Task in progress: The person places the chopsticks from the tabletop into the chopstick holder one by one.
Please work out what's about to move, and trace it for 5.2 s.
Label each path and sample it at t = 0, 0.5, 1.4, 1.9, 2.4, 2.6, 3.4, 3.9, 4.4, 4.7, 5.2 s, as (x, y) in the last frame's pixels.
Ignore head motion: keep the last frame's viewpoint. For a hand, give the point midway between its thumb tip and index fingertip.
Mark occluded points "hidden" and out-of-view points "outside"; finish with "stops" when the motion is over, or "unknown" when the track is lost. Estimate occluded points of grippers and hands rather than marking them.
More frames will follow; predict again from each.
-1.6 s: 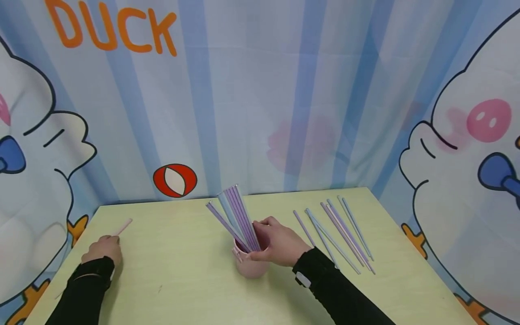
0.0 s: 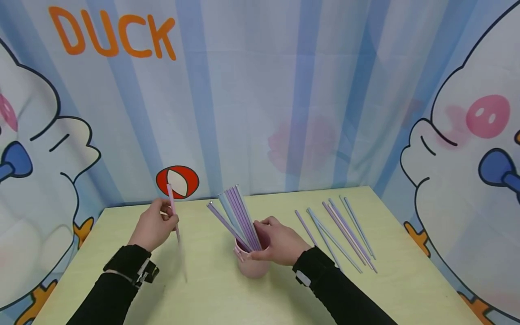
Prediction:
pink chopstick: (177, 232) (189, 210) (212, 213) (224, 228) (227, 230) (230, 224) stops
left hand: (180, 207) (186, 191) (206, 196) (215, 210) (223, 222) (233, 231) (256, 229) stops

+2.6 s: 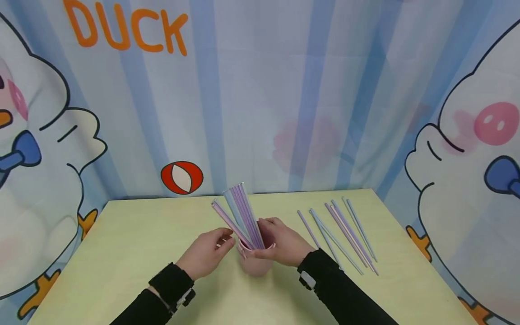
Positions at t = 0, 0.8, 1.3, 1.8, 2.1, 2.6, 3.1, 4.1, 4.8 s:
purple chopstick: (316, 241) (316, 241) (316, 241) (313, 240) (312, 241) (307, 244) (305, 232) (276, 183) (266, 203)
left hand: (237, 228) (260, 227) stops
right hand: (253, 231) (265, 227) (301, 219) (303, 222) (300, 222) (294, 224) (292, 204) (277, 165) (265, 184)

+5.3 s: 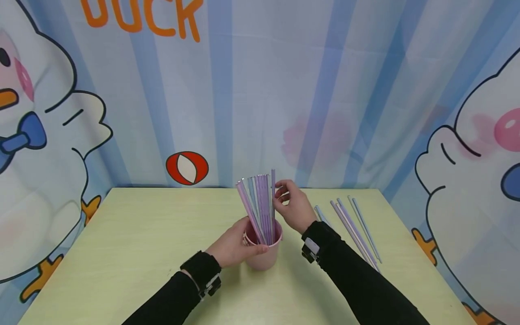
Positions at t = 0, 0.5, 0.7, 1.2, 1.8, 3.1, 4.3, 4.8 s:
blue chopstick: (332, 241) (332, 241) (332, 241) (332, 241) (332, 241) (300, 212) (281, 190) (279, 194)
right hand: (273, 190) (293, 194) (309, 201) (322, 223) (322, 226) (296, 193) (279, 180) (277, 190)

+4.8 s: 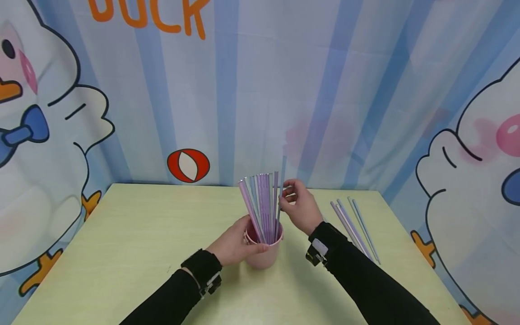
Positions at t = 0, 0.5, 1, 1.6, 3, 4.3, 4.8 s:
blue chopstick: (281, 193) (279, 204) (280, 211) stops
pale green chopstick: hidden hidden hidden hidden (340, 241) (327, 247) (323, 227)
right hand: (279, 189) (277, 197) (281, 200) (301, 204) (324, 227) (311, 226) (312, 207)

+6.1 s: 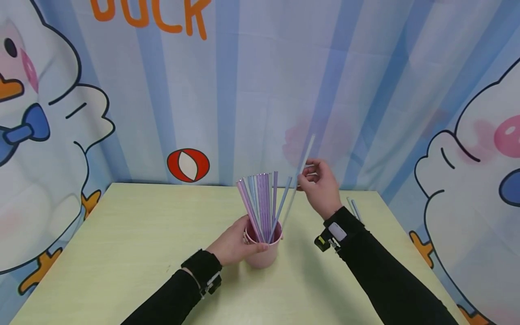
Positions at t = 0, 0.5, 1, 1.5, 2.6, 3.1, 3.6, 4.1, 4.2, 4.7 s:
pale green chopstick: (297, 183) (289, 193) (285, 201) (283, 209) stops
pale green chopstick: (339, 241) (339, 241) (339, 241) (339, 241) (339, 241) (339, 241) (337, 243) (332, 247) (330, 247) (326, 234)
right hand: (298, 169) (290, 179) (286, 190) (283, 198) (318, 217) (322, 223) (318, 225) (312, 226) (312, 224) (312, 209)

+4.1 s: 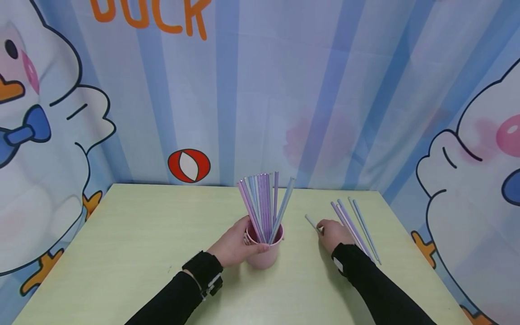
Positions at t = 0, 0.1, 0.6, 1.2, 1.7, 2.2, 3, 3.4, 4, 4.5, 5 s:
pale green chopstick: (333, 247) (331, 247) (328, 234) (312, 213) (304, 188) (298, 187) (289, 204) (286, 213) stops
right hand: (314, 226) (313, 224) (313, 209) (310, 184) (306, 167) (301, 169) (292, 188) (290, 196) (309, 207) (332, 219) (338, 223)

